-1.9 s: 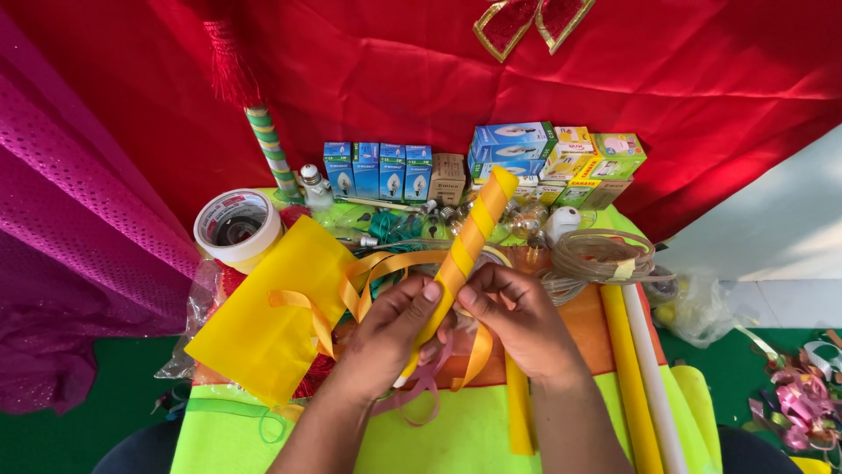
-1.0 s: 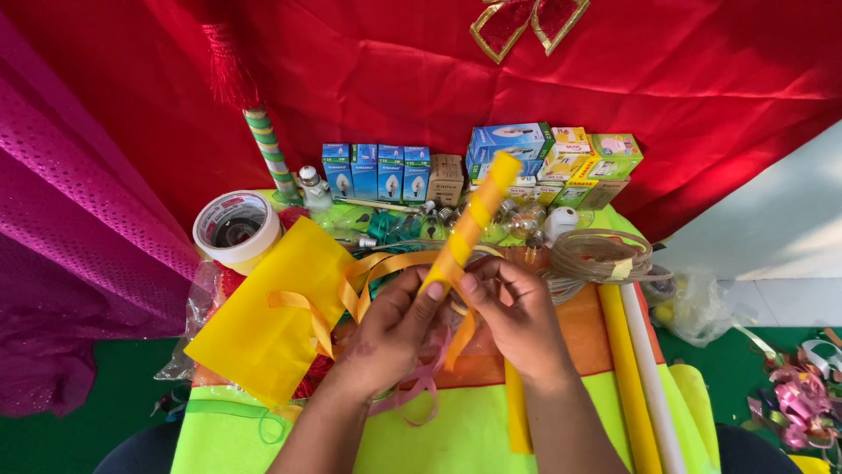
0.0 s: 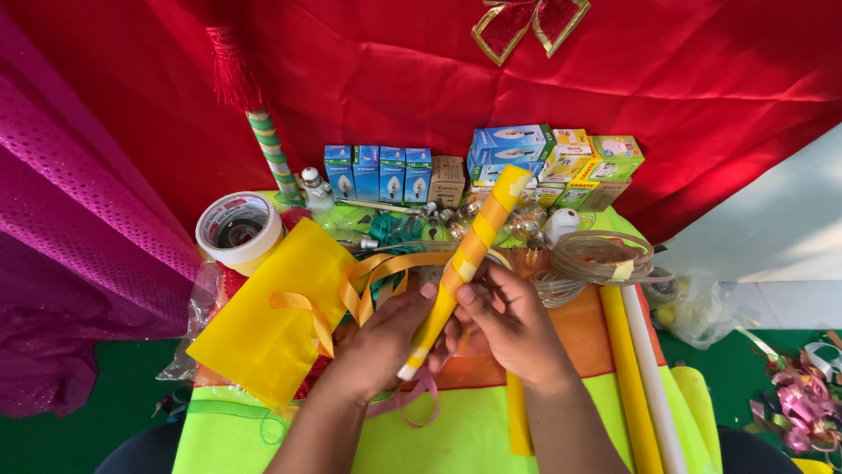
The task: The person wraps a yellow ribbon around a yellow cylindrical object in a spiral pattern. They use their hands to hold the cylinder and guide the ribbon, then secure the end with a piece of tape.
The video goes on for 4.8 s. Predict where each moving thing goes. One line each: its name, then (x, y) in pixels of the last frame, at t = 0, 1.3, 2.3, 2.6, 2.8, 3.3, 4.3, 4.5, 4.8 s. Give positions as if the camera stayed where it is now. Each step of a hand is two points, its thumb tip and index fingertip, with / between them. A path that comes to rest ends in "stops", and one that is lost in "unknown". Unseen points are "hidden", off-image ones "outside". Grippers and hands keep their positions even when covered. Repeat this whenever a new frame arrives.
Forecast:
yellow paper-covered tube: (464, 267) (470, 254) (480, 233) (486, 250) (473, 240) (466, 203) (500, 223) (489, 216) (469, 206)
orange-yellow ribbon: (457, 278) (459, 272) (468, 252) (478, 259) (467, 256) (454, 232) (489, 241) (477, 237) (462, 232)
left hand: (434, 280)/(452, 343) (434, 283)/(458, 325) (432, 284)/(450, 313) (427, 294)/(448, 337) (432, 280)/(446, 351) (430, 283)/(440, 302) (431, 286)/(454, 289) (428, 280)/(462, 288) (433, 282)/(454, 262)
right hand: (460, 294)/(455, 295) (458, 299)/(448, 297) (457, 296)/(461, 304) (457, 312)/(442, 285) (461, 295)/(449, 285) (456, 295)/(455, 298) (455, 308)/(460, 308) (455, 309)/(450, 302) (455, 294)/(450, 287)

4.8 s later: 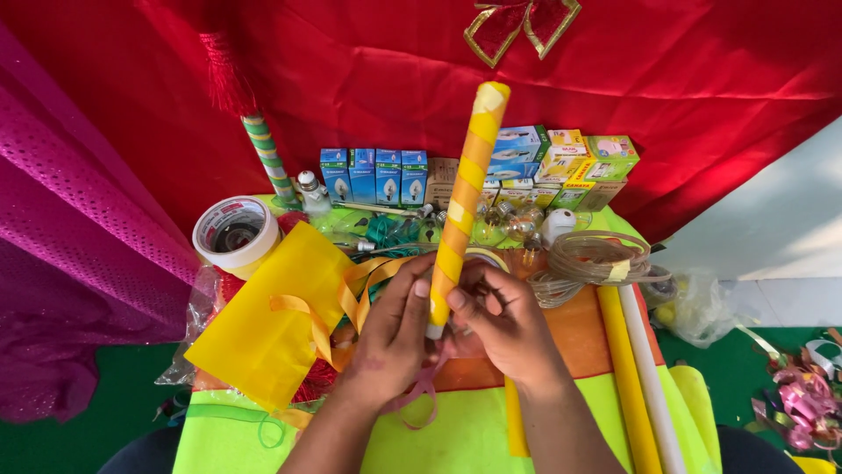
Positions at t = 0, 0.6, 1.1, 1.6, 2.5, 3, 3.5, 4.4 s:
yellow paper-covered tube: (464, 207) (449, 202) (445, 199) (451, 203) (465, 213) (403, 204) (402, 201) (397, 196)
orange-yellow ribbon: (458, 233) (445, 228) (443, 222) (449, 224) (462, 227) (408, 220) (406, 218) (403, 213)
left hand: (428, 283)/(450, 263) (439, 296)/(443, 262) (436, 296)/(443, 266) (435, 298)/(448, 271) (446, 316)/(448, 273) (436, 297)/(430, 264) (439, 296)/(431, 266) (433, 295)/(426, 258)
right hand: (451, 296)/(446, 288) (461, 290)/(460, 293) (454, 297)/(454, 290) (457, 299)/(455, 293) (453, 313)/(456, 312) (452, 302)/(444, 285) (446, 301)/(444, 286) (463, 286)/(457, 281)

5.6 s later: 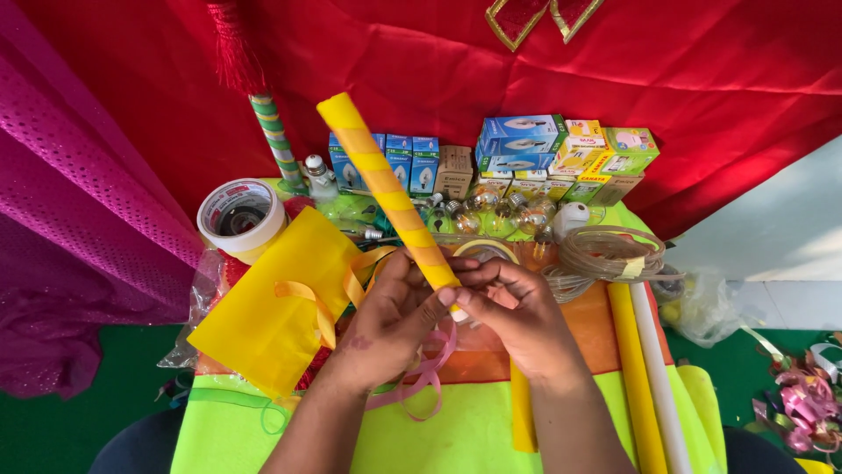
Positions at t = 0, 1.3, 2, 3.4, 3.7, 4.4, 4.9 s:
yellow paper-covered tube: (396, 204) (405, 184) (449, 190) (419, 403) stops
orange-yellow ribbon: (401, 215) (410, 200) (451, 207) (434, 396) stops
thin masking tape roll: (485, 263) (485, 263) (485, 263) (483, 267) (489, 265) (440, 289) (429, 263)
left hand: (450, 294)/(454, 258) (452, 281)/(460, 244) (450, 284)/(450, 288) (462, 302)/(455, 276) (462, 315)/(457, 302) (401, 331)/(433, 312) (411, 302)/(384, 277)
right hand: (460, 297)/(462, 287) (451, 291)/(449, 272) (477, 289)/(479, 272) (494, 315)/(486, 291) (498, 300)/(494, 275) (481, 282)/(462, 256) (469, 292)/(464, 284)

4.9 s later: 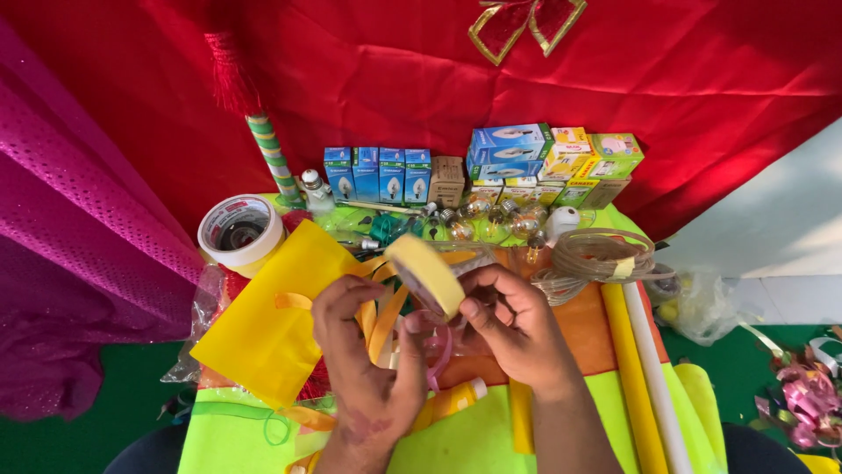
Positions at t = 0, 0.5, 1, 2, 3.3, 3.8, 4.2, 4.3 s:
left hand: (405, 318)/(378, 294) (433, 308)/(428, 297) (437, 309)/(430, 296) (441, 312)/(432, 299) stops
right hand: (464, 305)/(458, 296) (456, 310)/(479, 282) (454, 307)/(472, 284) (458, 305)/(474, 278) (457, 303)/(473, 285) (458, 303)/(464, 279) (457, 305)/(475, 277) (461, 300)/(478, 276)

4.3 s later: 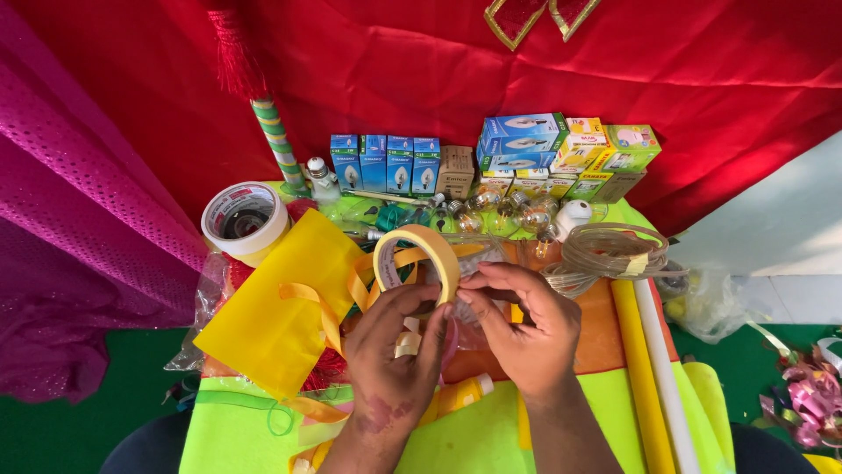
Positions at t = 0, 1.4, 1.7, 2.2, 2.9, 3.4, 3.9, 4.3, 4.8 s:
thin masking tape roll: (416, 269) (406, 279) (399, 287) (408, 278) (410, 275) (409, 271) (414, 279) (409, 279) (427, 288)
left hand: (446, 306)/(436, 295) (434, 311)/(418, 293) (425, 319)/(412, 302) (426, 303)/(416, 294) (436, 313)/(420, 271) (432, 306)/(417, 267) (436, 306)/(425, 276) (435, 306)/(425, 277) (438, 316)/(435, 282)
right hand: (464, 294)/(482, 270) (451, 294)/(471, 259) (455, 303)/(450, 262) (441, 308)/(461, 267) (452, 293)/(475, 255) (448, 305)/(456, 263) (447, 305)/(476, 251) (450, 302)/(468, 272) (457, 305)/(479, 261)

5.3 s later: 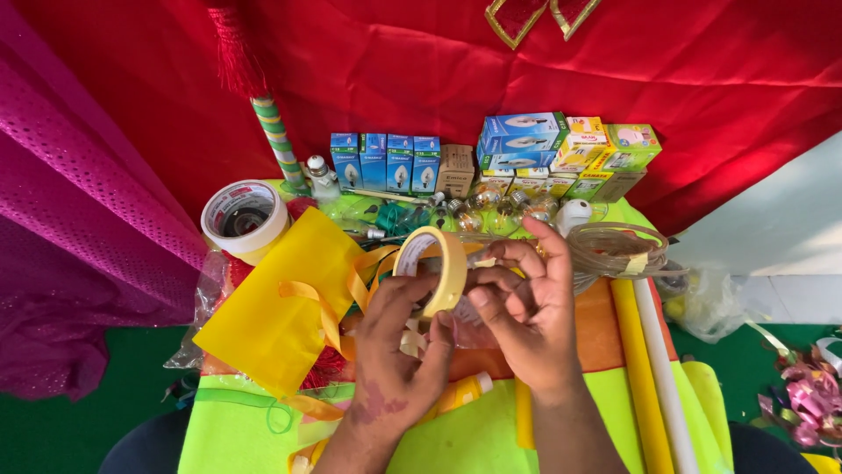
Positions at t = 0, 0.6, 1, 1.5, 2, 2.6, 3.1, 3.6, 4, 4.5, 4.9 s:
yellow paper-covered tube: (426, 408) (396, 398) (408, 395) (447, 376) (445, 369) (440, 378) (419, 387) (410, 298) (365, 296) (387, 261) (375, 286)
orange-yellow ribbon: (439, 402) (464, 359) (361, 417) (506, 329) (507, 329) (473, 349) (481, 350) (417, 299) (374, 299) (395, 267) (383, 290)
thin masking tape roll: (430, 271) (548, 318) (571, 335) (567, 346) stops
small piece of masking tape: (484, 262) (505, 262) (520, 262) (541, 263) (543, 287) (550, 278) (521, 296) (573, 311) (538, 323) stops
left hand: (441, 314)/(441, 283) (489, 358)/(474, 351) (470, 375)/(468, 348) (476, 325)/(488, 310) (484, 329)/(492, 298) (477, 338)/(499, 325) (478, 358)/(494, 342) (495, 388)/(485, 408) (483, 350)/(476, 323) (465, 330)/(461, 304) (462, 332)/(452, 310)
right hand: (478, 295)/(522, 225) (536, 352)/(575, 288) (555, 376)/(600, 320) (520, 345)/(605, 250) (516, 330)/(590, 264) (511, 348)/(613, 289) (498, 363)/(579, 273) (536, 334)/(626, 253) (501, 349)/(551, 279) (493, 350)/(585, 283) (490, 349)/(605, 283)

